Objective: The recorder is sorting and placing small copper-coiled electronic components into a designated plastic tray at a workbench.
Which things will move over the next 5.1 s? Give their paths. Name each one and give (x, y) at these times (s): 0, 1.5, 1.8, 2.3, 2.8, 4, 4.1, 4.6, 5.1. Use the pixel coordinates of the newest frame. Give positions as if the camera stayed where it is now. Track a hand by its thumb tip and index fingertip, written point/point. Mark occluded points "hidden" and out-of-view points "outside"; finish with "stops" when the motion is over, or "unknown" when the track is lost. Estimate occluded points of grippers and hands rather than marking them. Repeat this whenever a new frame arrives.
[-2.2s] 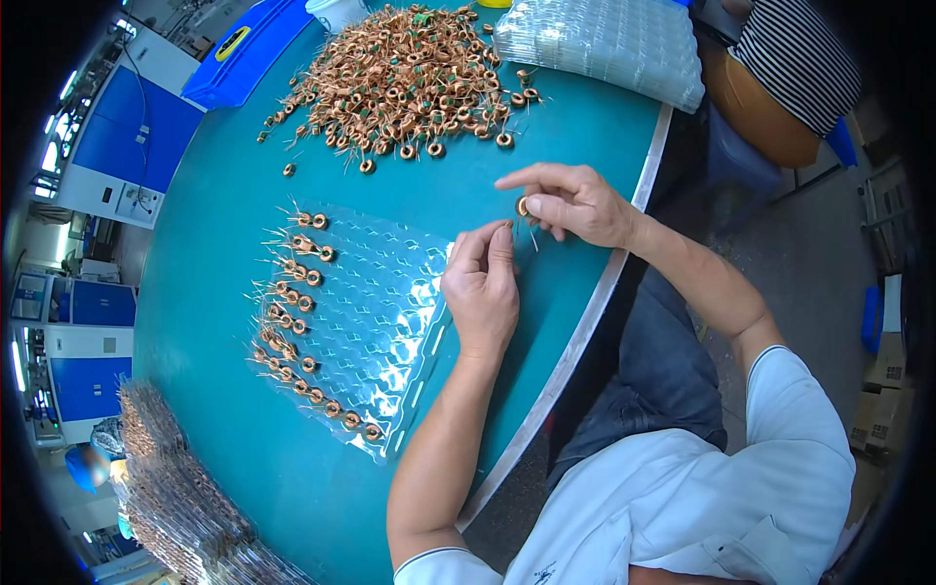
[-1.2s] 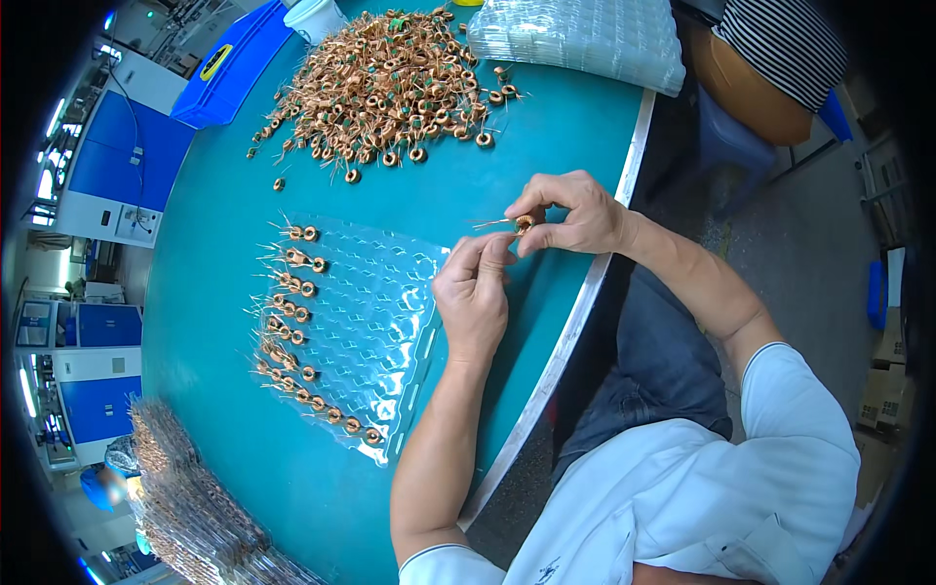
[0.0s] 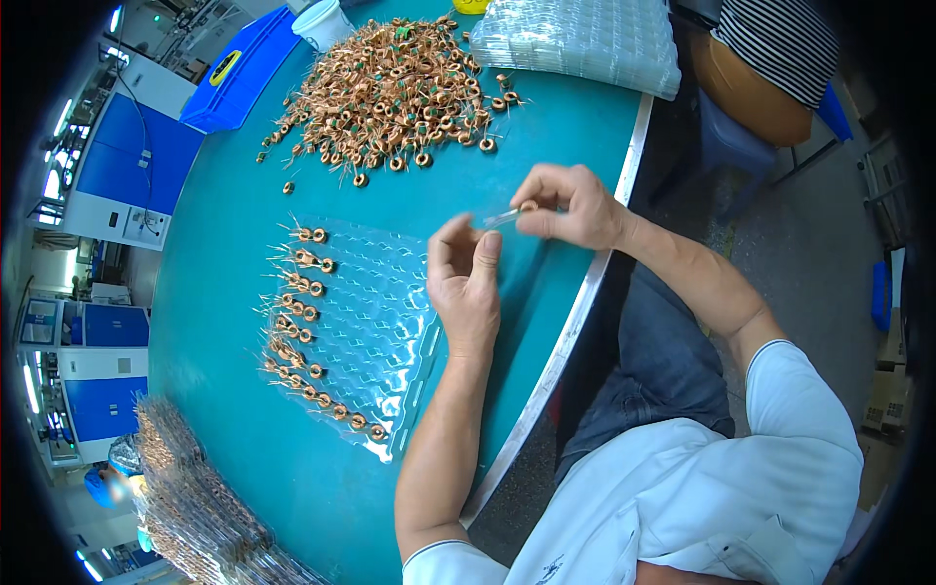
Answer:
copper-wound ring coil: (528, 208) (525, 227) (512, 236) (521, 248) (517, 257) (331, 242) stops
copper-wound ring coil: (487, 145) (487, 145) (487, 145) (487, 145) (487, 145) (487, 145) (487, 145) (490, 128) (514, 215)
left hand: (498, 235)/(490, 229) (489, 232)/(482, 234) (511, 236)/(508, 218) (539, 251)/(527, 243) (537, 253)/(520, 258) (482, 239)/(480, 237) (478, 242)/(476, 240) (499, 235)/(499, 235) (491, 233)/(491, 225)
right hand: (518, 224)/(524, 213) (524, 249)/(522, 223) (517, 243)/(506, 225) (513, 235)/(498, 219) (518, 234)/(521, 229) (323, 209)/(325, 198) (372, 167)/(374, 160) (484, 136)/(492, 123) (508, 203)/(501, 213)

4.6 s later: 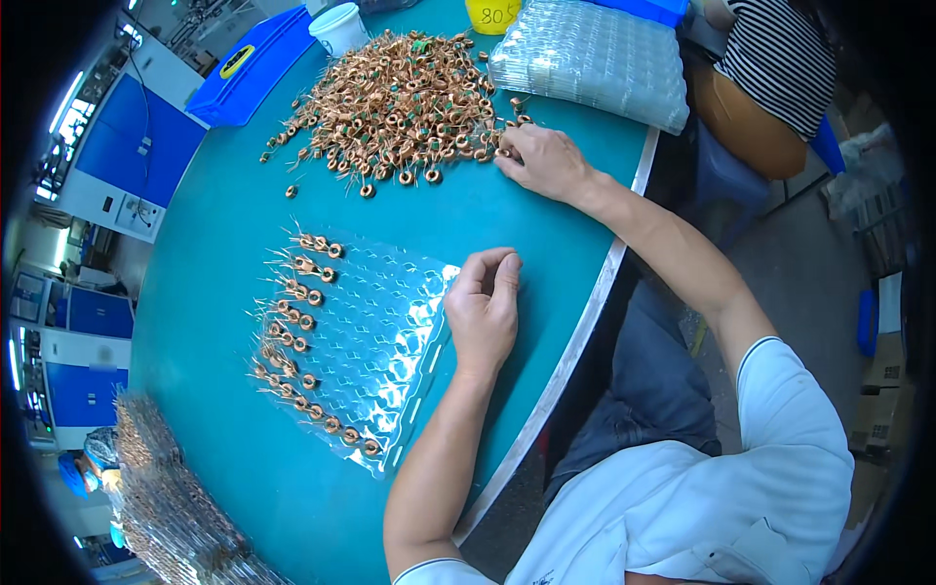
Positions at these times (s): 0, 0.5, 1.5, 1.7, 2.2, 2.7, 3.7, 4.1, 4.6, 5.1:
copper-wound ring coil: (503, 151) (524, 239) (542, 245) (538, 247) (542, 252) (538, 229) (539, 251) (538, 249) (526, 270) (525, 270)
left hand: (513, 257)/(512, 257) (505, 254)/(504, 247) (521, 260)/(526, 256) (509, 261)/(517, 262) (505, 255)/(505, 252) (518, 259)/(510, 244) (524, 260)/(519, 257) (513, 258)/(483, 241) (518, 257)/(511, 234) (541, 274)/(530, 262)
right hand: (499, 158)/(508, 147) (525, 226)/(515, 236) (540, 262)/(534, 241) (533, 263)/(531, 242) (538, 269)/(538, 252) (537, 222)/(531, 232) (537, 272)/(533, 252) (535, 269)/(532, 244) (520, 275)/(511, 253) (524, 255)/(522, 249)

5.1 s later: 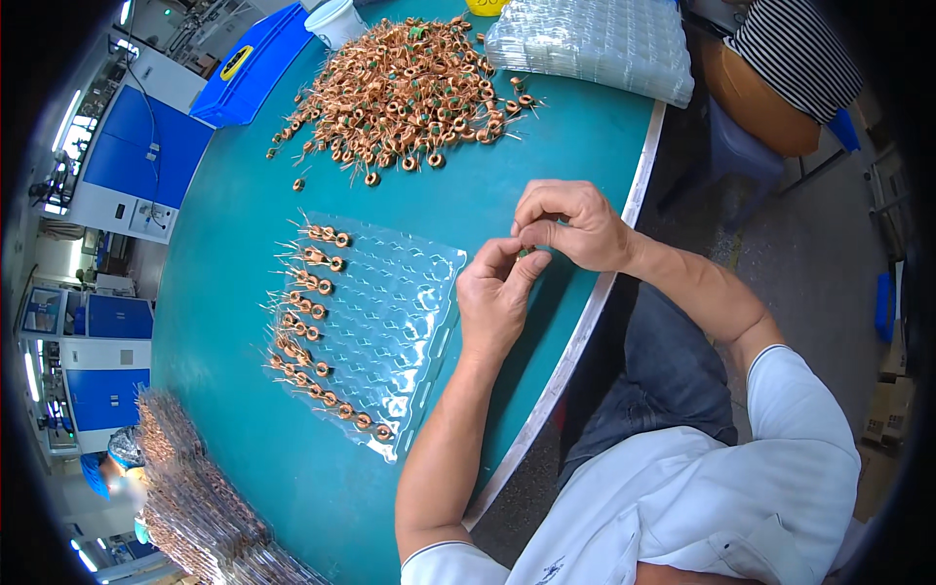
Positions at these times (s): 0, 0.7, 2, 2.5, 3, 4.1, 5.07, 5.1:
copper-wound ring coil: (526, 252) (385, 249) (328, 344) stops
copper-wound ring coil: (434, 159) hidden (479, 167) (513, 227) (519, 220) (538, 214) (525, 237) (523, 235)
left hand: (544, 255)/(532, 243) (503, 257)/(489, 237) (485, 238)/(471, 220) (490, 235)/(499, 236) (482, 236)/(480, 232) (521, 243)/(511, 227) (503, 242)/(496, 243) (502, 241)/(493, 242)
right hand: (523, 236)/(521, 230) (342, 247)/(358, 249) (482, 161)/(466, 149) (516, 234)/(501, 222) (519, 225)/(506, 213) (534, 189)/(517, 203) (522, 254)/(516, 237) (520, 252)/(514, 236)

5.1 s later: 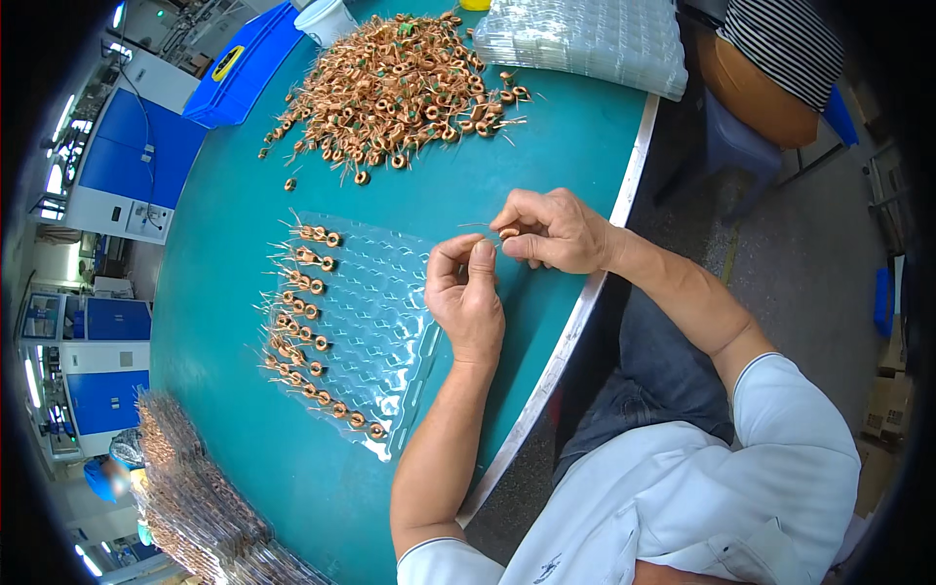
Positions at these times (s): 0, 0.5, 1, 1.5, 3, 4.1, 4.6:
copper-wound ring coil: (509, 234) (489, 239) (520, 254) (520, 256) (322, 320) stops
left hand: (488, 241)/(479, 241) (495, 238)/(490, 220) (542, 257)/(527, 249) (543, 257)/(531, 254) (501, 253)/(499, 247) (493, 239)/(484, 226) (507, 243)/(501, 235)
right hand: (506, 252)/(500, 235) (515, 236)/(498, 218) (518, 235)/(508, 229) (522, 233)/(526, 235) (415, 178)/(417, 154) (522, 236)/(531, 223) (532, 251)/(530, 227)

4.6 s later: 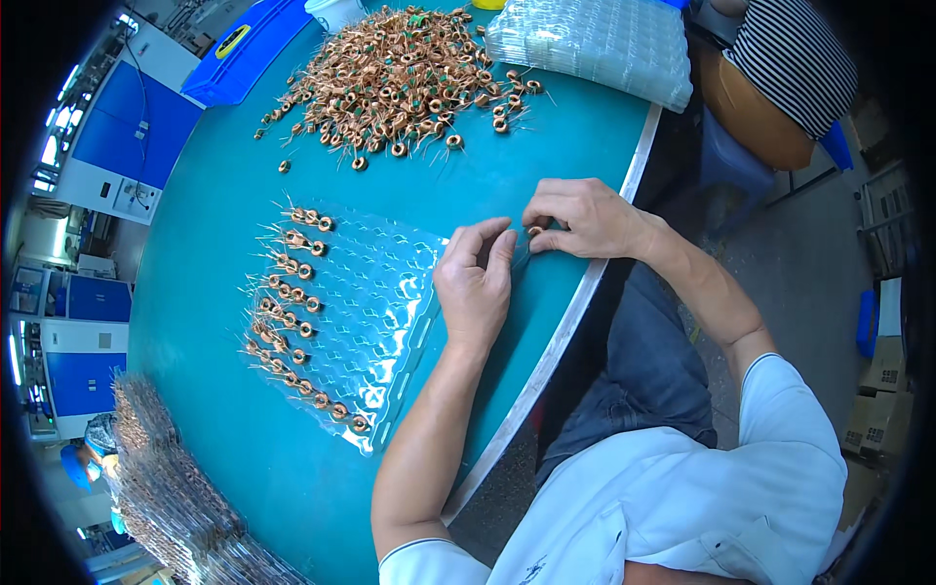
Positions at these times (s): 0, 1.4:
left hand: (512, 233)/(505, 225) (522, 246)/(484, 204)

